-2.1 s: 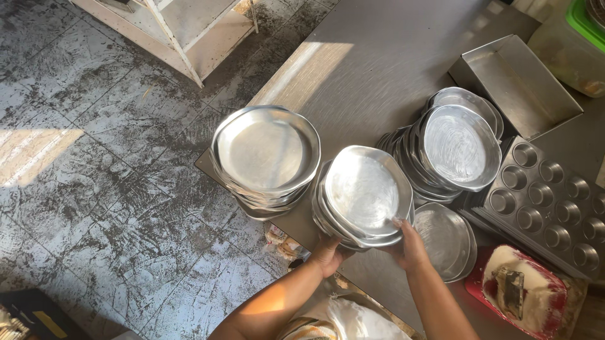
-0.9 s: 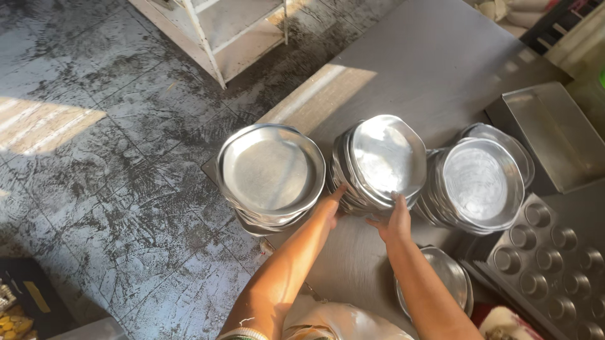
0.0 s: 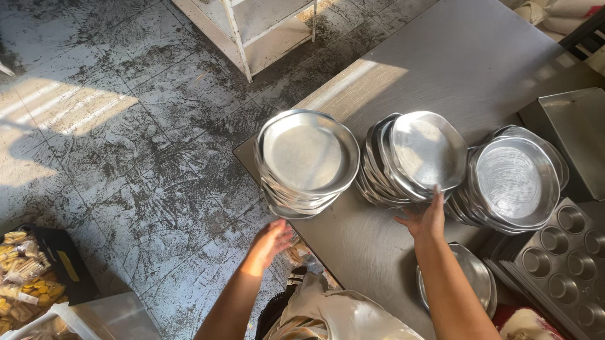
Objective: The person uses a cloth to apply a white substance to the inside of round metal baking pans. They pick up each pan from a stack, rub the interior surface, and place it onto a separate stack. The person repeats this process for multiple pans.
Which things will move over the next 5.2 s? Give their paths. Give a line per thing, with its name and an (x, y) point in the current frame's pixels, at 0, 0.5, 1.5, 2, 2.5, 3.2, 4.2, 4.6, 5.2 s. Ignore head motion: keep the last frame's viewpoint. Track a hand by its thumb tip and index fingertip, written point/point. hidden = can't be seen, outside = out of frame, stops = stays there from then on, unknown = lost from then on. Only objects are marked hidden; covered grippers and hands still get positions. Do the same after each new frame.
stack of round metal pans: (306, 162) (306, 162) (309, 166) (307, 164) (311, 189) (390, 258) (454, 313) stops
round metal pan: (309, 154) (309, 154) (315, 158) (313, 156) (317, 185) (394, 241) (441, 270) (432, 266) (448, 267)
greasy cloth: outside outside outside outside outside outside outside outside (528, 336)
left hand: (281, 222)/(284, 221) (243, 155)/(259, 159) (266, 167)/(272, 168) (273, 181)/(271, 166) (272, 209)/(272, 195) (335, 267)/(330, 246) (403, 264)/(385, 253) (391, 254)/(377, 240) (401, 249)/(392, 229)
right hand: (439, 191)/(428, 192) (363, 199)/(356, 197) (336, 197)/(342, 189) (333, 201)/(339, 196) (341, 226)/(343, 220) (407, 283)/(406, 274) outside outside outside

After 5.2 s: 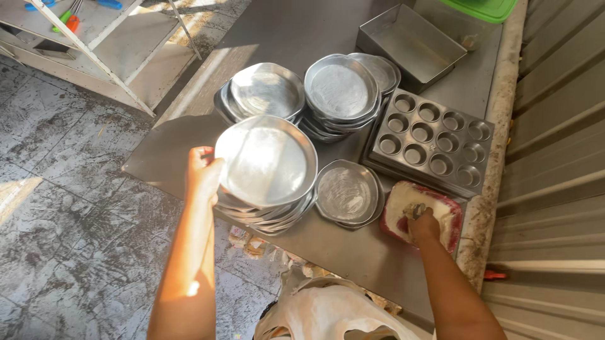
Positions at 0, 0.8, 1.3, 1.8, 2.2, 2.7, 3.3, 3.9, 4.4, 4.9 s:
round metal pan: (266, 161) (352, 199) (383, 202) (374, 196) (382, 192) (374, 181) (375, 188) (357, 183) (347, 198) (350, 194)
greasy cloth: (416, 212) (422, 197) (394, 173) (388, 178) (382, 177) (352, 214) (386, 165) (367, 218) (395, 228) (392, 228)
left hand: (222, 160)/(211, 149) (326, 194)/(322, 182) (368, 199)/(359, 180) (366, 196)/(358, 175) (367, 195)/(360, 174) (356, 188)/(353, 171) (361, 196)/(355, 175) (348, 192)/(340, 176) (328, 193)/(316, 190) (336, 207)/(311, 207)
right hand: (408, 218)/(425, 213) (419, 199)/(437, 193) (397, 187)/(415, 180) (385, 191)/(403, 185) (382, 194)/(404, 180) (357, 216)/(369, 196) (376, 175)/(397, 168) (364, 207)/(381, 192) (395, 219)/(388, 215) (394, 224)/(387, 219)

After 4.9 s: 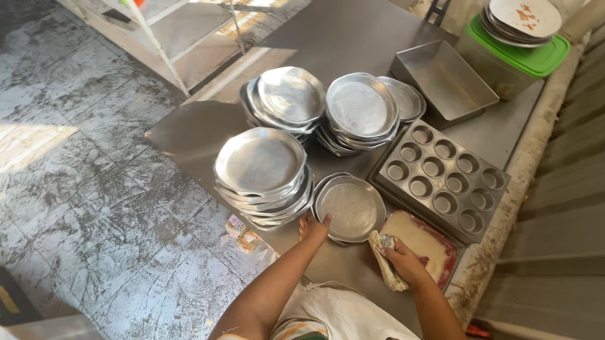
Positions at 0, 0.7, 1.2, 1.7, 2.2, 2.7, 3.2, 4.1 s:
round metal pan: (260, 161) (267, 156) (270, 158) (277, 156) (285, 158) (292, 164) (345, 210) (360, 195)
greasy cloth: (384, 254) (406, 248) (411, 248) (412, 246) (409, 243) (342, 177) (358, 193) (344, 213)
left hand: (331, 217)/(308, 212) (231, 165)/(221, 156) (233, 172)/(221, 166) (248, 164)/(233, 159) (245, 162)/(234, 154) (246, 166)/(246, 147) (326, 225)/(321, 193) (328, 210)/(330, 187)
right hand: (382, 248)/(378, 241) (402, 254)/(411, 242) (411, 255)/(421, 248) (406, 249)/(420, 245) (403, 247)/(418, 237) (339, 188)/(347, 164) (347, 194)/(369, 186) (343, 214)/(366, 200)

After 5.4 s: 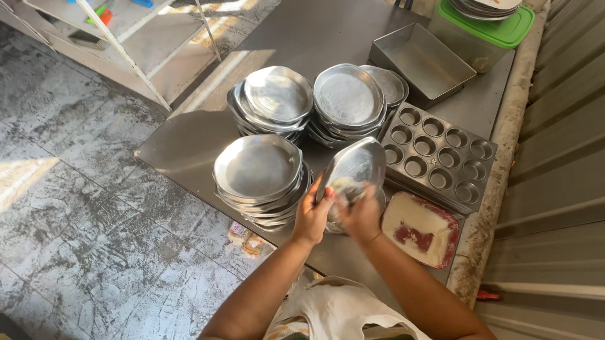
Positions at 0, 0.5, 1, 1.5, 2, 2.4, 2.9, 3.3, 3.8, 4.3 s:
round metal pan: (353, 179) (352, 187) (364, 198) (364, 200) (350, 210) (350, 210) (350, 210) (350, 210) (350, 210) hidden
round metal pan: (257, 167) (257, 167) (257, 167) (257, 167) (257, 167) (257, 167) (261, 171) (261, 168) (352, 183) (349, 210)
greasy cloth: (347, 193) (350, 227) (349, 231) (449, 233) (423, 239) (407, 241) (403, 208) (378, 208) (329, 198) (348, 245)
left hand: (332, 189)/(331, 170) (338, 197)/(331, 177) (340, 195)/(335, 185) (343, 205)/(330, 201) (348, 216)/(324, 205) (257, 184)/(240, 172) (226, 180)/(208, 180) (220, 175)/(215, 175) (314, 188)/(311, 165) (327, 206)/(329, 189)
right hand: (345, 190)/(365, 180) (340, 229)/(354, 209) (348, 241)/(358, 221) (443, 226)/(459, 224) (426, 249)/(424, 233) (412, 243)/(406, 226) (399, 213)/(409, 197) (373, 212)/(379, 197) (329, 202)/(341, 181) (352, 251)/(364, 234)

